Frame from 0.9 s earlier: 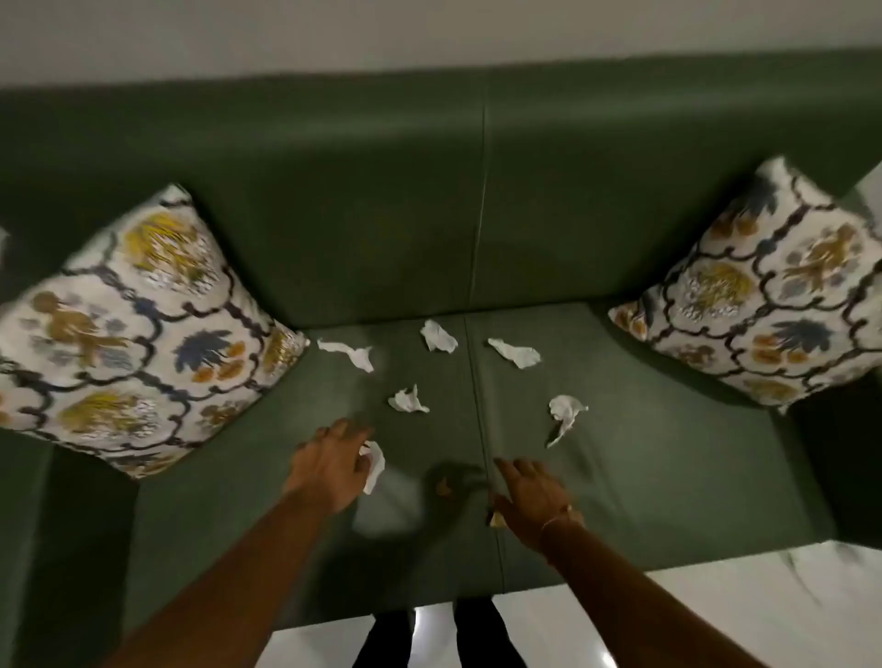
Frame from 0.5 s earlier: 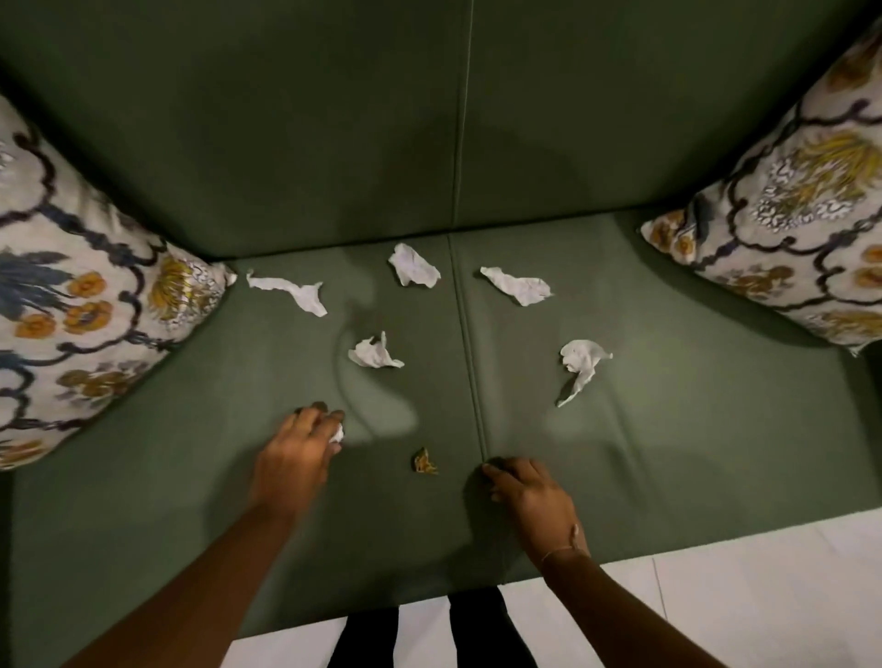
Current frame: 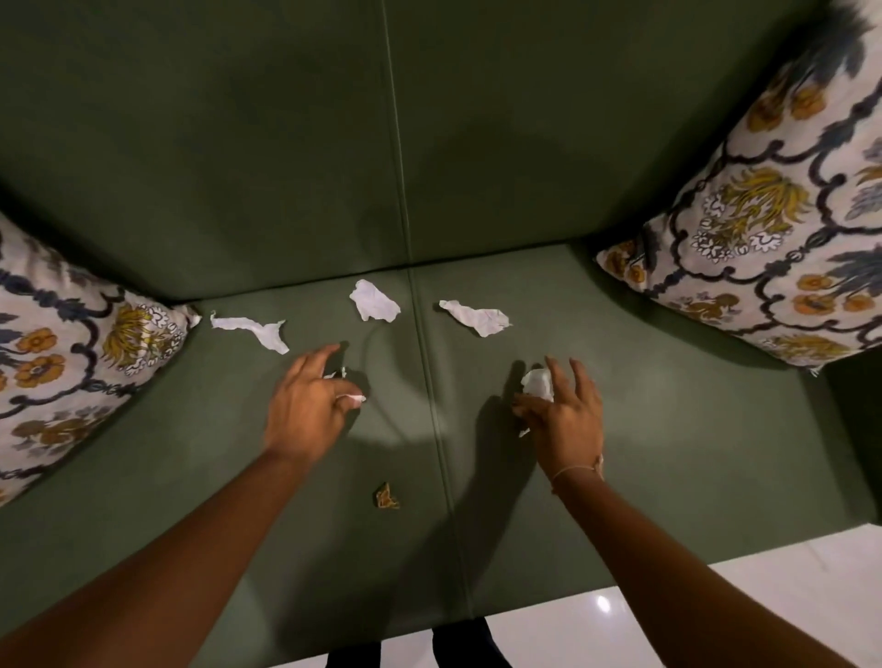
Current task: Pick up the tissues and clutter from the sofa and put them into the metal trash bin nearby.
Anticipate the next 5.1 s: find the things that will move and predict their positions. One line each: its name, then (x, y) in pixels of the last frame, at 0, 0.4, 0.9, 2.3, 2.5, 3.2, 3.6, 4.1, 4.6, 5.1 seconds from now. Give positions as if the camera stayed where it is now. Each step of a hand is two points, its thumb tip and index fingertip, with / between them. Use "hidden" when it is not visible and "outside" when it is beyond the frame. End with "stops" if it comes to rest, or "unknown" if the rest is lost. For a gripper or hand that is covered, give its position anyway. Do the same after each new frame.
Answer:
crumpled white tissue: (353, 397) (331, 410) (109, 648) hidden hidden hidden hidden hidden hidden hidden
crumpled white tissue: (536, 387) (523, 405) (243, 580) hidden hidden hidden hidden hidden hidden hidden
long twisted white tissue: (255, 331) (255, 331) (255, 331) (255, 331) (255, 331) (255, 331) (278, 331) hidden hidden hidden
crumpled white tissue: (373, 302) (373, 302) (373, 302) (373, 302) (373, 302) (373, 302) (373, 302) (388, 308) (354, 365) outside
crumpled white tissue: (475, 318) (475, 318) (475, 318) (475, 318) (475, 318) (475, 318) (475, 318) (469, 315) (426, 364) (137, 629)
left hand: (352, 404)/(359, 397) (321, 419)/(337, 408) (109, 635)/(110, 629) outside outside (259, 382)/(258, 353) (268, 337)/(273, 325) (384, 308)/(388, 294) (345, 366)/(345, 365) outside
right hand: (525, 420)/(517, 404) (532, 416)/(521, 405) (254, 575)/(240, 569) outside outside/(161, 651) (387, 499)/(374, 464) (406, 491)/(392, 471) (475, 327)/(474, 303) (430, 382)/(431, 379) (148, 657)/(146, 653)

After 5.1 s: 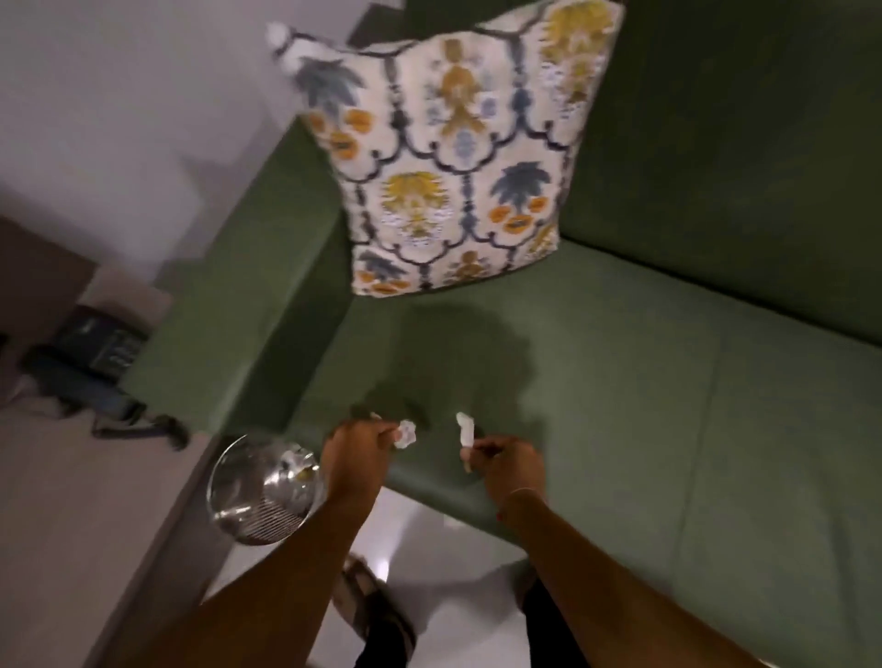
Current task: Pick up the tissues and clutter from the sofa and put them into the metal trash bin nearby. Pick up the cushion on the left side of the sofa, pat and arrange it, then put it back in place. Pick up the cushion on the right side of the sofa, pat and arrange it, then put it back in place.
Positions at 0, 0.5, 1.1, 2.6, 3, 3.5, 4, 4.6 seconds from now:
floral patterned cushion: (448, 154) (448, 154) (448, 154) (602, 210) (574, 233) stops
left hand: (396, 433)/(396, 430) (234, 492)/(239, 491) (223, 488)/(234, 498) (523, 221)/(517, 180) (604, 292)/(582, 288) outside outside outside
right hand: (459, 454)/(462, 450) (276, 490)/(288, 497) (277, 479)/(281, 469) (670, 263)/(708, 246) (725, 297)/(763, 281) outside outside outside

